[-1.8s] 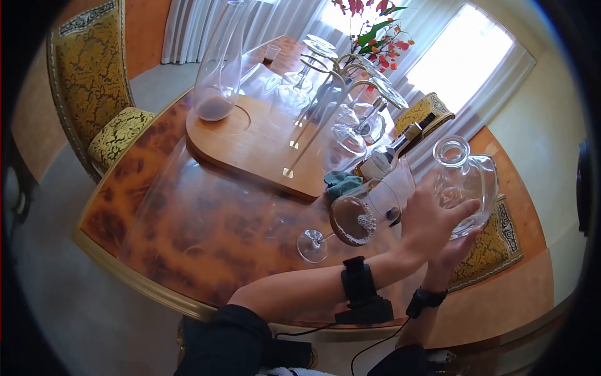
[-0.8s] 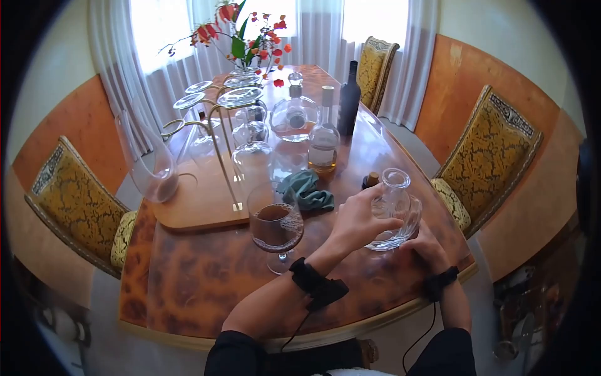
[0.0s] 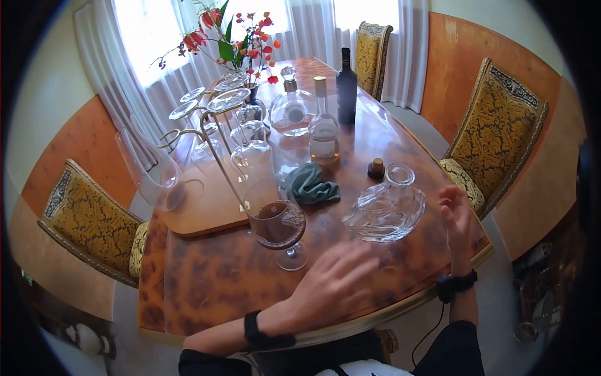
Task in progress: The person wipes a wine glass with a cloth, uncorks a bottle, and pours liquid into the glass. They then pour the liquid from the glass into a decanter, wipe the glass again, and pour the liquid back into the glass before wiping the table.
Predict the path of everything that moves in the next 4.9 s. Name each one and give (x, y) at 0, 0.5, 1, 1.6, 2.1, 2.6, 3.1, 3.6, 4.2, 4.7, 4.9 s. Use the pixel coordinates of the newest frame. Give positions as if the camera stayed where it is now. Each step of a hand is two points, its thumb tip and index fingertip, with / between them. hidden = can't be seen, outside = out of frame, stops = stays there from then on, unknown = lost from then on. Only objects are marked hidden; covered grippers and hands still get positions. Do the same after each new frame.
sculpted clear glass bottle: (387, 211) (387, 211) (387, 211) (387, 211) (387, 211) (387, 211) (387, 211) (387, 211) (387, 211) (384, 206) (385, 172)
black-topped cork stopper: (377, 169) (377, 169) (377, 169) (380, 172) (412, 142) (400, 162) (400, 170) (393, 171) (392, 177) (406, 160) (403, 129)
left hand: (367, 290)/(373, 262) (328, 303)/(316, 301) (325, 301)/(321, 299) (325, 298)/(324, 294) (325, 299)/(324, 295) (324, 301)/(322, 297) (322, 300)/(320, 296) (323, 298)/(313, 298) (324, 299)/(320, 296) stops
right hand: (436, 213)/(445, 185) (319, 212)/(309, 197) (355, 231)/(364, 224) (384, 178)/(373, 167) (416, 152)/(420, 131) (382, 148)/(389, 135) (353, 142)/(355, 159) (350, 153)/(358, 168) (349, 161)/(360, 174) (381, 167)/(394, 150) (383, 131)/(398, 120)

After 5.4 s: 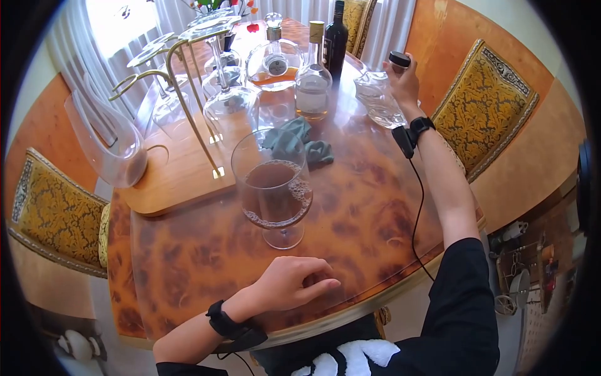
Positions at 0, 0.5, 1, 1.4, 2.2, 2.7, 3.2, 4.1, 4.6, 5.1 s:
teal cloth: (297, 144) (297, 144) (296, 157) (298, 146) (323, 142) stops
large stemmed wine glass: (273, 185) (273, 185) (272, 185) (270, 190) (207, 193) (200, 193) (201, 196) (190, 192) (186, 188) (178, 187)
large stemmed wine glass: (231, 111) (231, 111) (231, 111) (231, 111) (231, 111) (234, 108) (238, 98) (395, 132) (340, 169) (328, 194)
left hand: (336, 285)/(329, 280) (319, 295)/(322, 285) (277, 244)/(264, 196) (277, 235)/(252, 176) (228, 229)/(210, 174) (227, 231)/(209, 172) (228, 229)/(210, 170) (208, 223)/(199, 174) (209, 225)/(195, 173) (207, 229)/(188, 176)
right hand: (384, 64)/(405, 55) (319, 156)/(322, 115) (297, 175)/(298, 157) (302, 155)/(306, 136) (283, 128)/(274, 96) (216, 85)/(209, 84) (235, 61)/(228, 57) (367, 145)/(337, 148) (291, 209)/(290, 213) (286, 227)/(286, 221)

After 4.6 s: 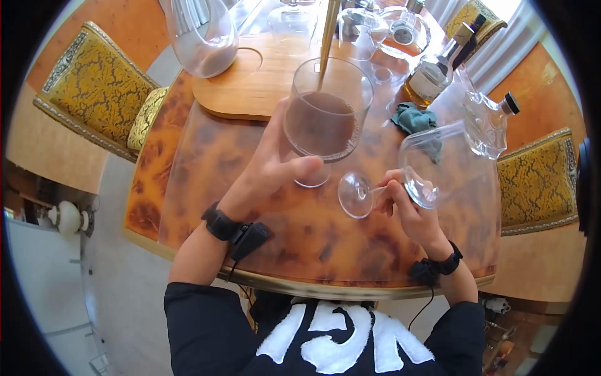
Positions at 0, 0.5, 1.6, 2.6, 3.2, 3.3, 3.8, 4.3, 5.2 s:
large stemmed wine glass: (325, 115) (316, 116) (335, 126) (405, 119) (426, 121) (439, 125) (459, 127) (489, 137) (294, 94)
large stemmed wine glass: (437, 167) (411, 180) (381, 153) (365, 149) (358, 147) (357, 148) (357, 147) (357, 148) (376, 154)
left hand: (319, 162)/(313, 98) (318, 166)/(303, 97) (349, 196)/(282, 68) (378, 191)/(372, 28) (395, 194)/(412, 16) (419, 207)/(419, 9) (409, 196)/(477, 18) (427, 186)/(527, 61) (315, 172)/(265, 48)
right hand: (390, 181)/(383, 183) (369, 193)/(371, 187) (377, 194)/(366, 187) (370, 194)/(362, 193) (371, 196)/(362, 192) (371, 196)/(362, 192) (373, 196)/(364, 195) (375, 197)/(365, 195) (369, 219)/(368, 181)

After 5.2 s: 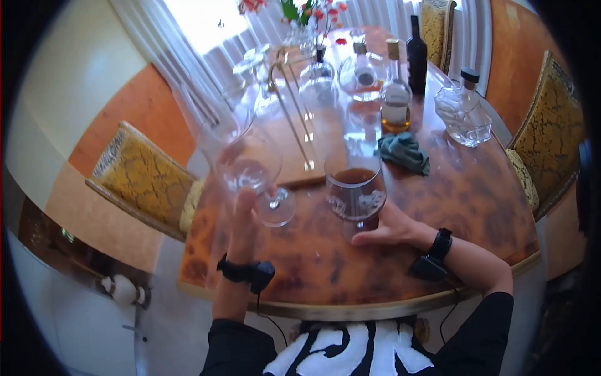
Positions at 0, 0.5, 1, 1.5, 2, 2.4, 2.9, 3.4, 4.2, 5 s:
large stemmed wine glass: (246, 162) (270, 189) (280, 180) (285, 189) (292, 188) (298, 186) (294, 189) (300, 188) (262, 171) (276, 171)
large stemmed wine glass: (355, 186) (356, 184) (365, 152) (356, 122) (347, 111) (342, 102) (338, 103) (319, 104) (363, 163) (365, 180)
left hand: (247, 189)/(236, 142) (264, 199)/(259, 161) (287, 212)/(276, 167) (287, 219)/(278, 170) (295, 221)/(286, 175) (303, 217)/(288, 171) (295, 221)/(291, 177) (302, 220)/(295, 177) (270, 195)/(257, 166) (279, 193)/(269, 165)
right hand: (352, 235)/(347, 207) (355, 229)/(366, 156) (358, 200)/(376, 121) (367, 173)/(355, 77) (365, 162)/(341, 63) (366, 148)/(333, 48) (367, 138)/(310, 52) (353, 100)/(267, 76) (360, 193)/(373, 139) (361, 222)/(375, 155)

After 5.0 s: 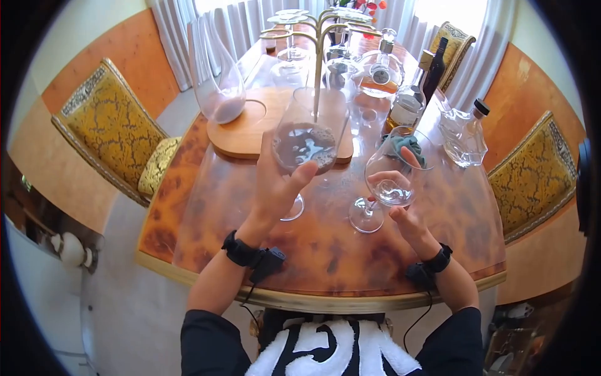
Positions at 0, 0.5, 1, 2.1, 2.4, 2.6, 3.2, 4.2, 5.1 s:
large stemmed wine glass: (310, 136) (326, 139) (358, 108) (373, 100) (384, 97) (389, 99) (395, 108) (338, 76) (322, 166)
large stemmed wine glass: (396, 170) (394, 173) (388, 183) stops
left hand: (316, 162)/(296, 128) (336, 181)/(293, 107) (360, 159)/(322, 63) (348, 154)/(364, 32) (358, 148)/(383, 25) (359, 150)/(392, 30) (353, 146)/(412, 38) (361, 147)/(287, 38) (329, 208)/(289, 131)
right hand: (395, 211)/(402, 149) (387, 214)/(401, 152) (377, 232)/(396, 161) (383, 232)/(399, 163) (379, 231)/(400, 161) (380, 232)/(399, 161) (380, 232)/(399, 162) (377, 230)/(404, 161) (384, 232)/(398, 159)

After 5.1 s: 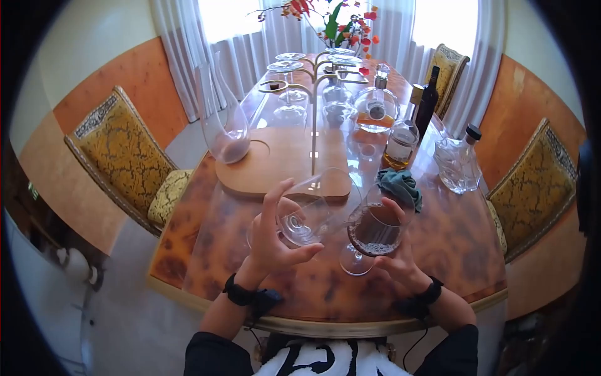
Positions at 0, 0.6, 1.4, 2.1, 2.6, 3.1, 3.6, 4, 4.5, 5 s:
large stemmed wine glass: (315, 209) (315, 211) (326, 217) (326, 214) (329, 214) (322, 216) (306, 198) (297, 204) (286, 236) (285, 229)
large stemmed wine glass: (377, 222) (407, 184) (394, 168) (401, 149) (386, 140) (381, 146) (396, 190) (403, 213) (405, 225) (400, 212)
left hand: (321, 244)/(286, 179) (319, 247)/(292, 182) (328, 251)/(311, 198) (328, 251)/(311, 198) (328, 251)/(313, 197) (326, 249)/(310, 196) (311, 230)/(291, 185) (306, 224)/(290, 184) (287, 241)/(285, 209) (279, 255)/(289, 242)
right hand: (371, 264)/(385, 197) (394, 229)/(428, 156) (398, 213)/(410, 124) (417, 192)/(405, 98) (410, 173)/(382, 94) (393, 184)/(393, 96) (390, 223)/(410, 175) (391, 244)/(402, 198) (388, 251)/(395, 208) (390, 243)/(400, 195)

